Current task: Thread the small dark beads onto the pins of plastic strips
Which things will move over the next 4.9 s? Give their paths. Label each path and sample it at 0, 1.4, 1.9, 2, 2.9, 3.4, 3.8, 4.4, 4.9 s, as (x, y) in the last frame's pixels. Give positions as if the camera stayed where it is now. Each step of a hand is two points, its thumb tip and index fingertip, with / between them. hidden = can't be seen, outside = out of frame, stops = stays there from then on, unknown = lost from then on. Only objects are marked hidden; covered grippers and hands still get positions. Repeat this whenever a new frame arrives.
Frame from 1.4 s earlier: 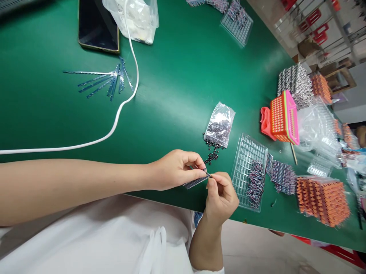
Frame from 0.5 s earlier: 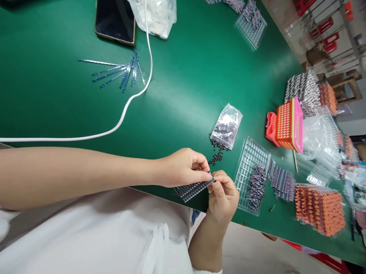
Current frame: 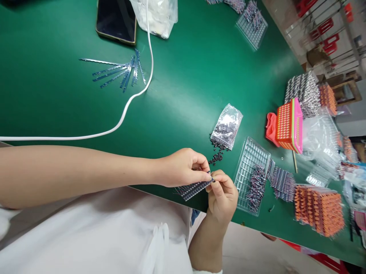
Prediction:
plastic strip with rows of pins: (193, 188) (191, 190) (189, 192) (189, 192) (188, 191) (189, 191) (194, 183) (198, 182) (199, 186)
left hand: (212, 179)/(206, 181) (210, 183)/(203, 183) (207, 184)/(201, 185) (207, 184)/(201, 185) (204, 184)/(199, 186) (205, 182)/(199, 185) (210, 175)/(204, 178) (209, 177)/(205, 180) (210, 181)/(203, 185)
right hand: (214, 181)/(212, 181) (211, 183)/(210, 182) (207, 186)/(207, 184) (207, 185)/(207, 184) (205, 187)/(206, 184) (206, 185)/(206, 184) (211, 180)/(211, 176) (214, 178)/(211, 177) (214, 181)/(211, 180)

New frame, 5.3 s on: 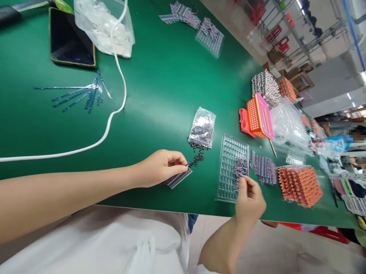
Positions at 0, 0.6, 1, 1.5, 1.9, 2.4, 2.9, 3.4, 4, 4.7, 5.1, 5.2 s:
left hand: (191, 169)/(184, 173) (189, 164)/(184, 166) (188, 162)/(184, 165) (187, 162)/(184, 165) (187, 162)/(184, 165) (187, 166)/(186, 168) (190, 175)/(190, 176) (189, 179)/(191, 183) (188, 181)/(191, 185) (190, 176)/(189, 178) stops
right hand: (241, 179)/(242, 177) (200, 174)/(196, 170) (192, 171)/(189, 167) (194, 172)/(190, 167) (192, 172)/(189, 166) (194, 171)/(192, 174) (198, 175)/(196, 172) (198, 176)/(199, 174) (198, 177)/(199, 176) (197, 179)/(197, 180) stops

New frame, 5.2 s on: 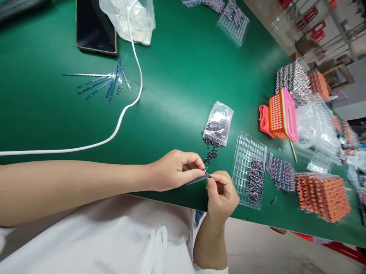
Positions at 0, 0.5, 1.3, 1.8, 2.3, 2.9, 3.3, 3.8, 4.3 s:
plastic strip with rows of pins: (196, 180) (195, 179) (189, 187) (189, 187) (190, 186) (188, 186) (188, 188) stops
left hand: (205, 174)/(202, 176) (204, 174)/(201, 177) (205, 178)/(200, 177) (205, 178)/(200, 177) (205, 178)/(200, 178) (204, 178)/(201, 178) (202, 180)/(196, 183) (200, 179)/(194, 185) (199, 180)/(194, 186)
right hand: (210, 178)/(210, 179) (209, 178)/(208, 179) (209, 180)/(208, 181) (209, 179)/(209, 180) (208, 180)/(209, 181) (207, 180)/(207, 181) (204, 182)/(203, 181) stops

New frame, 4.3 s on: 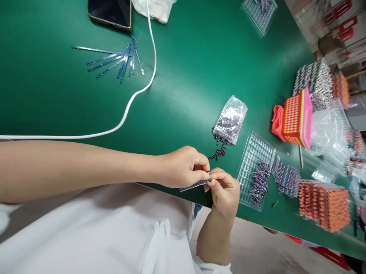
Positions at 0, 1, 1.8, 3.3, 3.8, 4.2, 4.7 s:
plastic strip with rows of pins: (194, 185) (197, 184) (195, 181) (197, 177) (197, 175) (202, 179) (205, 180)
left hand: (208, 177)/(201, 182) (206, 179)/(200, 185) (215, 172)/(208, 172) (220, 165)/(216, 167) (221, 163)/(217, 166) (216, 174)/(212, 174) (214, 179)/(213, 182)
right hand: (209, 180)/(209, 179) (206, 182)/(206, 182) (218, 176)/(216, 174) (217, 179)/(213, 176) (216, 177)/(212, 176) (218, 182)/(215, 177) (215, 184)/(216, 181)

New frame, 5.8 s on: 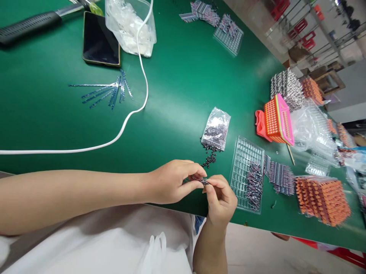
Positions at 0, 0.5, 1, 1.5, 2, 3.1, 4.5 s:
plastic strip with rows of pins: (197, 181) (202, 186) (204, 189) (203, 186) (201, 178) (194, 194) (191, 172)
left hand: (200, 181)/(204, 181) (202, 185)/(206, 190) (201, 185)/(210, 191) (200, 188)/(210, 194) (197, 196)/(210, 200) (200, 191)/(199, 195) (203, 165)/(197, 168)
right hand: (207, 186)/(207, 183) (208, 190)/(209, 187) (206, 192)/(210, 190) (205, 192)/(210, 192) (207, 192)/(210, 190) (206, 192)/(205, 190) (206, 171)/(202, 168)

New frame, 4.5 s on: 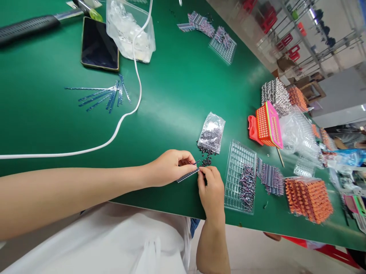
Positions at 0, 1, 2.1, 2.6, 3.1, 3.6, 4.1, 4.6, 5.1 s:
plastic strip with rows of pins: (188, 174) (192, 186) (193, 186) (194, 182) (194, 182) (194, 183) (194, 183) stops
left hand: (199, 167)/(194, 170) (200, 182)/(199, 183) (201, 183)/(199, 183) (201, 184)/(198, 185) (201, 185)/(199, 186) (200, 186)/(199, 186) (200, 187)/(199, 187) (199, 186)/(199, 187) (198, 184)/(199, 186)
right hand: (202, 173)/(198, 170) (203, 183)/(204, 182) (205, 183)/(208, 182) (205, 183)/(206, 182) (205, 182)/(205, 183) (205, 184)/(206, 185) (206, 184)/(206, 185) (206, 183)/(207, 182) (205, 182)/(206, 181)

